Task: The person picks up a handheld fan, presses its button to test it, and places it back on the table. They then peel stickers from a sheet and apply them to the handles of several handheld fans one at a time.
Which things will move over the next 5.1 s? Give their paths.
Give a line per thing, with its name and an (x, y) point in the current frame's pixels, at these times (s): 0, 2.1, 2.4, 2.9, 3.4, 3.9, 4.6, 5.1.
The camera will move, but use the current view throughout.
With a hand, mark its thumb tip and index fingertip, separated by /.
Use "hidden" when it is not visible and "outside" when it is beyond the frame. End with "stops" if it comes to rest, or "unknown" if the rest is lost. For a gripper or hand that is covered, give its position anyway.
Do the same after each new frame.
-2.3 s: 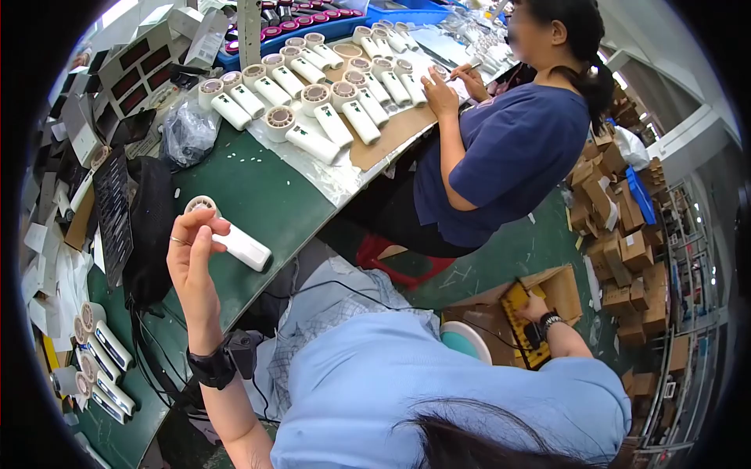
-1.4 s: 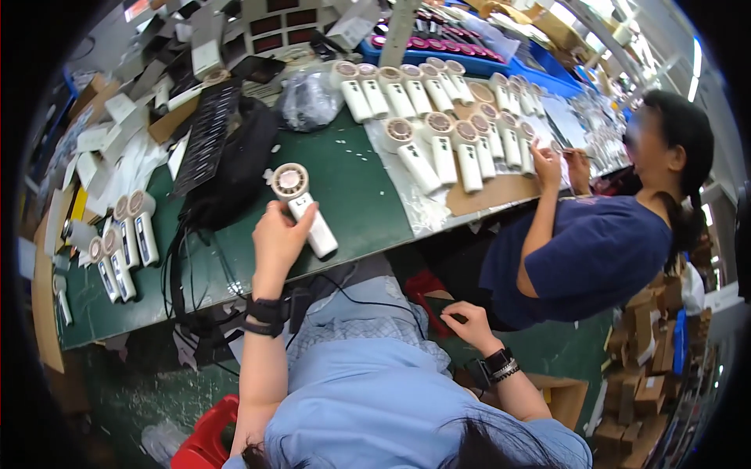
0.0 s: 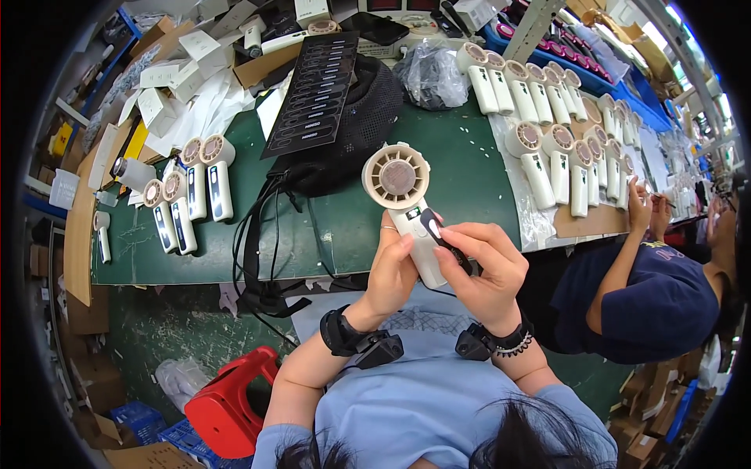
white handheld fan: (410, 211) (395, 213) (394, 213) (382, 214) (363, 206) (365, 207) (366, 201) (373, 209)
black panel sticker: (437, 231) hidden (423, 245) (412, 244) (391, 237) (392, 241) stops
left hand: (409, 234)/(415, 197) (395, 231)/(400, 194) (394, 230)/(400, 195) (382, 221)/(390, 194) (359, 211)/(374, 188) (365, 208)/(379, 191) (367, 196)/(378, 185) (392, 230)/(394, 192)

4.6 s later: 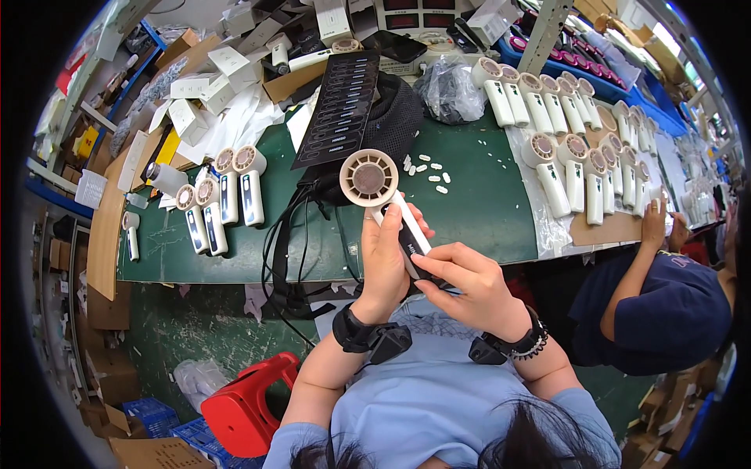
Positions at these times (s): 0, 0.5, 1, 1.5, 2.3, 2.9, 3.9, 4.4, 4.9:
white handheld fan: (388, 209) (395, 215) (398, 217) (401, 219) (403, 219) (410, 225) (413, 228) (405, 222) (401, 220)
black panel sticker: (410, 246) (411, 249) (411, 251) (413, 251) (416, 252) (418, 261) (418, 262) (415, 259) (414, 253)
left hand: (390, 204)/(400, 195) (411, 234)/(414, 201) (410, 236)/(414, 205) (412, 240)/(416, 208) (416, 262)/(418, 201) (413, 254)/(422, 212) (402, 240)/(426, 220) (408, 251)/(422, 206) (412, 263)/(414, 203)
right hand: (422, 281)/(417, 258) (426, 300)/(423, 290) (424, 300)/(423, 292) (426, 303)/(427, 293) (427, 305)/(427, 299) (420, 307)/(440, 273) (417, 315)/(430, 285) (421, 316)/(422, 298) (425, 310)/(425, 302)

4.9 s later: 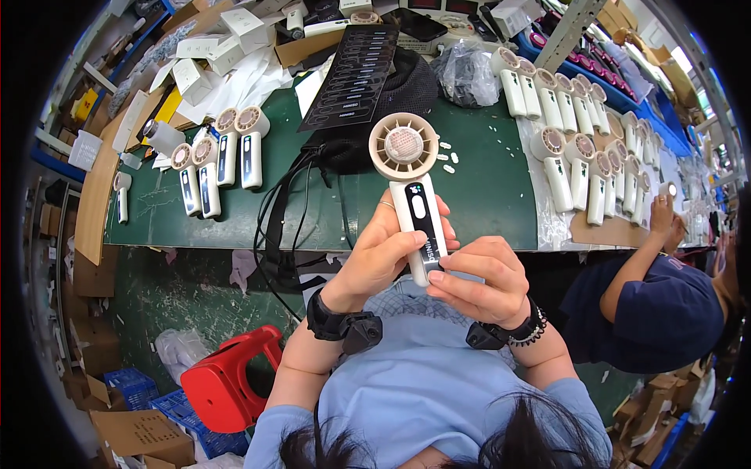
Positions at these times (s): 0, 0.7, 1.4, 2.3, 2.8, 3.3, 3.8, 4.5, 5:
white handheld fan: (412, 191) (411, 189) (411, 187) (420, 197) (425, 200) (427, 207) (427, 208) (387, 200) (269, 138)
black panel sticker: (422, 226) (423, 225) (424, 223) (434, 237) (431, 239) (429, 248) (428, 249) (373, 235) (259, 160)

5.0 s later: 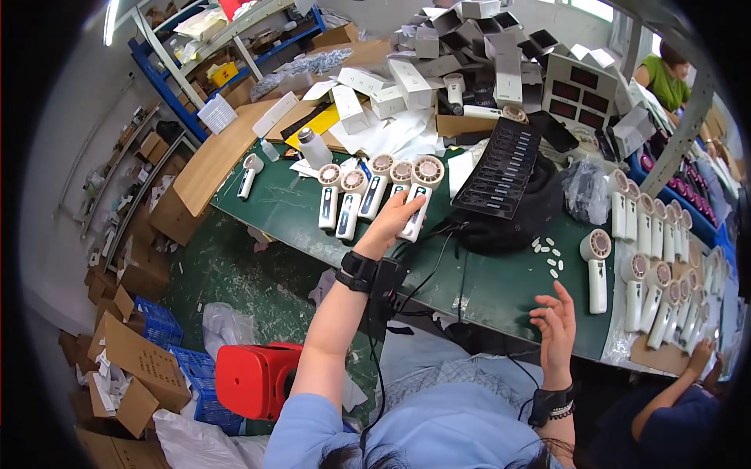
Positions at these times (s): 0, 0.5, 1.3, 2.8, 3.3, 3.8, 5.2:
left hand: (423, 196)/(424, 197) (429, 211)/(422, 193) (428, 235)/(426, 207) (395, 218)/(378, 197) (367, 237)/(354, 218) (361, 237)/(350, 219) (351, 232)/(349, 211)
right hand: (549, 310)/(555, 282) (540, 317)/(545, 296) (543, 313)/(539, 306) stops

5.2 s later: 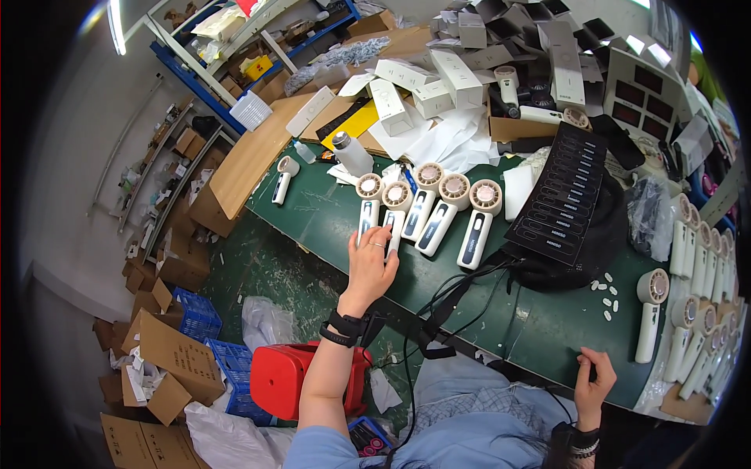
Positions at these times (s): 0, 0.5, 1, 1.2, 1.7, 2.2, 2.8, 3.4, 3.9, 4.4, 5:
white handheld fan: (650, 313) (650, 313) (650, 313) (650, 313) (651, 316) (652, 313) (646, 305) (640, 310) (649, 310) (610, 345) (573, 335)
left hand: (391, 252)/(390, 229) (368, 241)/(359, 218) (378, 239)/(370, 217) (381, 244)/(372, 220) (484, 306)/(486, 285) (503, 327)/(507, 315) (502, 337)/(507, 325) (500, 331)/(505, 322) (503, 326)/(511, 319) (511, 339)/(523, 326) (548, 346)/(561, 330)
right hand: (587, 357)/(584, 352) (587, 359)/(583, 353) (588, 359)/(584, 353) (589, 356)/(585, 351) (650, 347)/(674, 329) (633, 342)/(664, 314) (655, 365)/(655, 344) (614, 335)/(647, 312) (626, 332)/(661, 310) (585, 373)/(628, 342) (569, 350)/(592, 322)

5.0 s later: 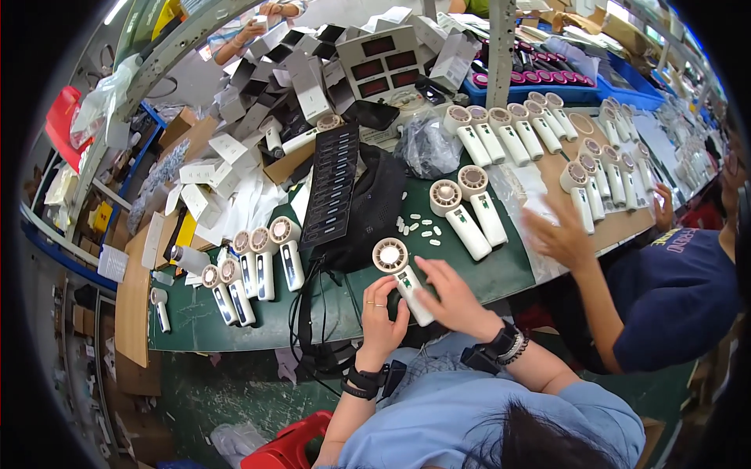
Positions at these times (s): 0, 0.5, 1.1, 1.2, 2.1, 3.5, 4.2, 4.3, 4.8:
small white oval button: hidden hidden (405, 284) (402, 287) (410, 288) (410, 299) (404, 302) (405, 302) (411, 305)
left hand: (402, 300)/(398, 282) (404, 303)/(399, 288) (397, 295)/(394, 278) (396, 296)/(393, 277) (398, 300)/(398, 287) (398, 304)/(398, 299) (394, 307)/(391, 303) (395, 308)/(392, 303) (396, 310)/(396, 309)
right hand: (421, 290)/(419, 257) (435, 248)/(431, 241) (412, 280)/(401, 258) (410, 285)/(398, 259) (414, 291)/(403, 270) (412, 298)/(405, 289) (411, 299)/(408, 289) (410, 299)/(407, 290) (416, 300)/(411, 293)

